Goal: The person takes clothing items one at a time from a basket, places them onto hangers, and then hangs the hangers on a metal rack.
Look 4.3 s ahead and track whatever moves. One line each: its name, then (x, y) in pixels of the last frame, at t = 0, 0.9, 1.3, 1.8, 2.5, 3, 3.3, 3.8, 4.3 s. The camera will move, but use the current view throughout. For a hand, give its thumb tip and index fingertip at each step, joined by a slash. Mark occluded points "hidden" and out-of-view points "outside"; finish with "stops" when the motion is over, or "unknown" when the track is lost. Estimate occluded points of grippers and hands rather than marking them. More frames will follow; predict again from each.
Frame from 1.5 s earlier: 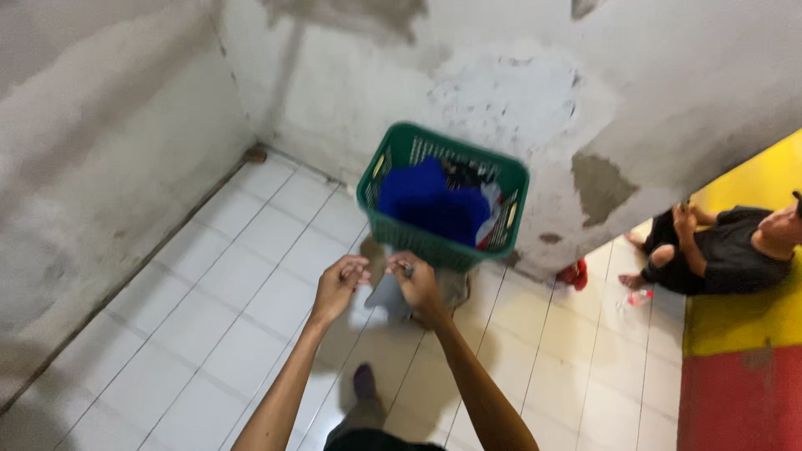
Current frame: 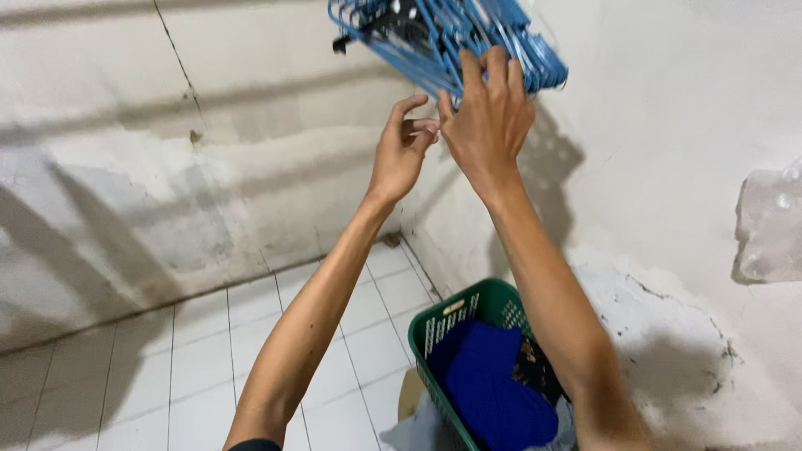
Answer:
light blue plastic hanger: hidden (391, 27) (388, 19) (395, 113) (505, 348) (517, 407) (531, 391) (545, 391) (568, 389)
left hand: (432, 129)/(427, 102) (423, 118)/(423, 92) (418, 123)/(417, 95) (420, 200)/(420, 182) (539, 393)/(534, 377) (530, 434)/(519, 422) (539, 427)/(540, 425) (543, 423)/(553, 413) (547, 413)/(559, 408)
right hand: (444, 90)/(462, 62) (435, 77)/(442, 80) (436, 84)/(442, 85) (454, 184)/(457, 181) (539, 419)/(544, 413) outside outside/(551, 450) (548, 422)/(547, 409) (575, 409)/(576, 408)

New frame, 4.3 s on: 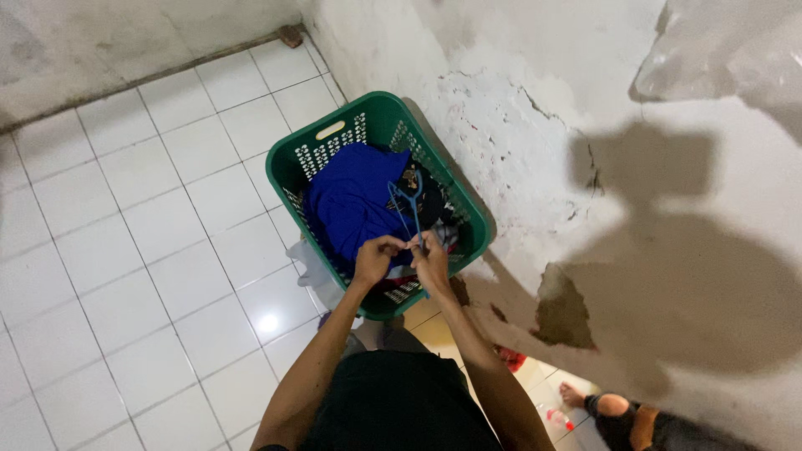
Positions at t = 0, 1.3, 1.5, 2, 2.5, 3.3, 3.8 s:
light blue plastic hanger: (410, 225) (384, 187) (385, 168) (408, 194) (354, 195) (315, 179) (265, 201)
royal blue shirt: (356, 200) (356, 205) (355, 203) (325, 206) (329, 203) (317, 227) (234, 251)
left hand: (389, 248)/(401, 242) (350, 241)/(337, 213) (324, 223)/(323, 221) (226, 195)/(234, 193) (287, 198)/(268, 189) (255, 226)/(252, 229) (99, 280)/(90, 284)
right hand: (413, 243)/(414, 242) (370, 206)/(367, 191) (365, 192)/(364, 178) (375, 198)/(391, 196) (341, 212)/(354, 221) (300, 176)/(307, 190) (240, 218)/(275, 222)

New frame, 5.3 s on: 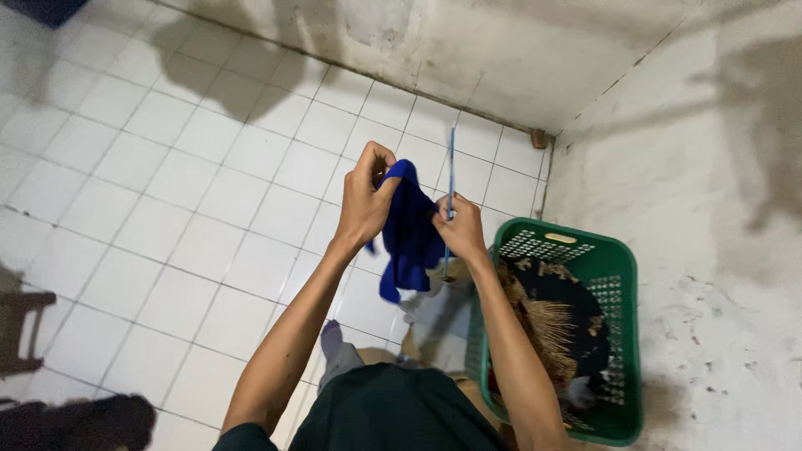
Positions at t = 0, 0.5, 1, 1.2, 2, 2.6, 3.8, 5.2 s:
light blue plastic hanger: (450, 200) (422, 160) (405, 159) (408, 145) (404, 194) (395, 190) (382, 196) (384, 220)
royal blue shirt: (409, 232) (344, 227) (354, 213) (363, 211) (324, 180) (320, 182) (354, 200) (352, 226)
left hand: (396, 172)/(389, 167) (353, 196)/(357, 167) (338, 174)/(344, 168) (346, 170)/(347, 163) (333, 120)/(333, 115) (320, 118)/(319, 114) (313, 142)/(322, 119) (318, 190)/(303, 199)
right hand: (435, 215)/(447, 217) (399, 180)/(411, 188) (381, 179)/(396, 185) (395, 179)/(405, 180) (406, 225)/(404, 216) (424, 228)/(416, 220) (402, 207)/(396, 219) (414, 206)/(422, 222)

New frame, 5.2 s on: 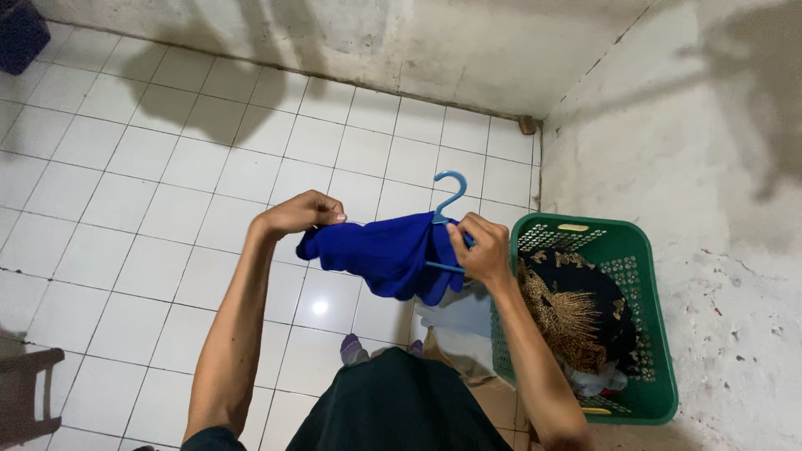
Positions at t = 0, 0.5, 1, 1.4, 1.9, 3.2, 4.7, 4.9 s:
light blue plastic hanger: (420, 241) (427, 224) (404, 223) (395, 228) (385, 232) (442, 222) (395, 181) (393, 186)
royal blue shirt: (386, 251) (402, 241) (391, 242) (366, 247) (333, 247) (427, 239) (381, 204) (376, 206)
left hand: (344, 216)/(330, 228) (372, 210)/(373, 197) (413, 217)/(420, 203) (405, 221)/(426, 201) (397, 222)/(420, 200) (454, 221)/(481, 220) (413, 174)/(423, 168) (411, 182)/(420, 176)
right hand: (450, 224)/(459, 237) (449, 215)/(460, 229) (432, 214)/(432, 217) (426, 220)/(426, 211) (398, 242)/(395, 227) (480, 277)/(485, 270) (393, 229)/(402, 235) (436, 232)/(447, 227)

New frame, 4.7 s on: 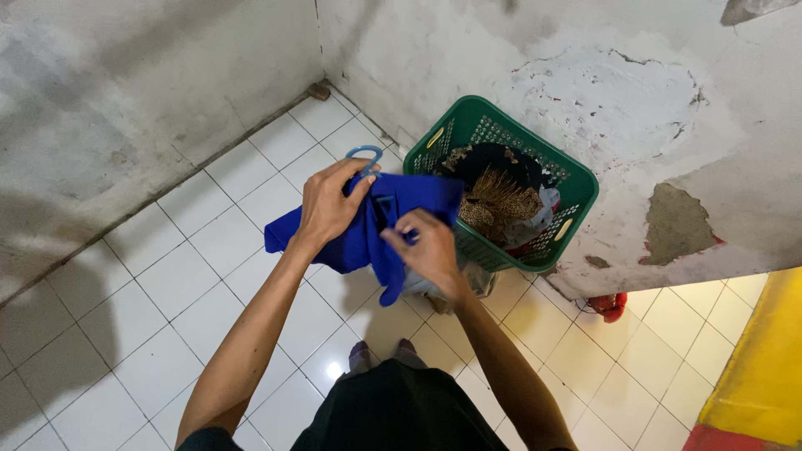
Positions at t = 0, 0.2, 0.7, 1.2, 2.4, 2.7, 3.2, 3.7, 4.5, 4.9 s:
light blue plastic hanger: (366, 198) (369, 202) (370, 199) (348, 192) (342, 191) (332, 191) (336, 195) (377, 205) (391, 216) (392, 237)
royal blue shirt: (370, 225) (373, 230) (385, 231) (373, 225) (362, 226) (359, 231) (363, 226) (375, 232) (376, 243) (377, 247)
left hand: (372, 179)/(374, 167) (378, 186)/(380, 175) (366, 186)/(372, 172) (340, 170)/(345, 165) (340, 170)/(342, 164) (328, 172)/(334, 165) (340, 175)/(347, 164) (382, 189)/(388, 175) (382, 206)/(380, 192) (350, 193)/(354, 188)
right hand: (391, 233)/(404, 229) (429, 199)/(435, 187) (429, 200)/(432, 194) (453, 220)/(449, 221) (433, 224)/(430, 221) (450, 226)/(455, 232) (468, 201)/(477, 195) (411, 209)/(411, 196) (412, 174)/(404, 180) (398, 197)/(398, 209)

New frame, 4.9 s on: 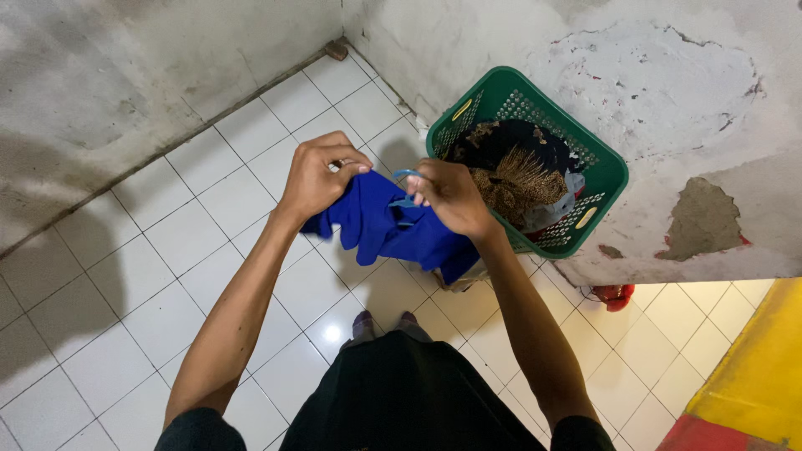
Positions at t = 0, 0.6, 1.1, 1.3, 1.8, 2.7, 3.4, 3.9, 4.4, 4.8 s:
light blue plastic hanger: (407, 215) (441, 210) (420, 195) (394, 173) (370, 154) (401, 198) (409, 205) (417, 200) (433, 199) (419, 200)
royal blue shirt: (391, 225) (419, 232) (406, 231) (390, 208) (375, 182) (384, 230) (407, 234) (400, 220) (407, 224) (417, 229)
left hand: (365, 167)/(370, 162) (314, 187)/(317, 179) (416, 186)/(414, 178) (396, 160)/(392, 150) (367, 140)/(364, 132) (392, 188)/(397, 179) (386, 200)/(387, 190) (360, 186)/(369, 178) (326, 193)/(334, 183) (370, 193)/(377, 170)
right hand: (416, 174)/(414, 187) (467, 152)/(460, 172) (444, 152)/(441, 151) (484, 165)/(491, 170) (470, 185)/(479, 175) (432, 168)/(422, 154) (427, 165)/(418, 172) (441, 157)/(431, 164) (468, 147)/(457, 158) (441, 153)/(429, 159)

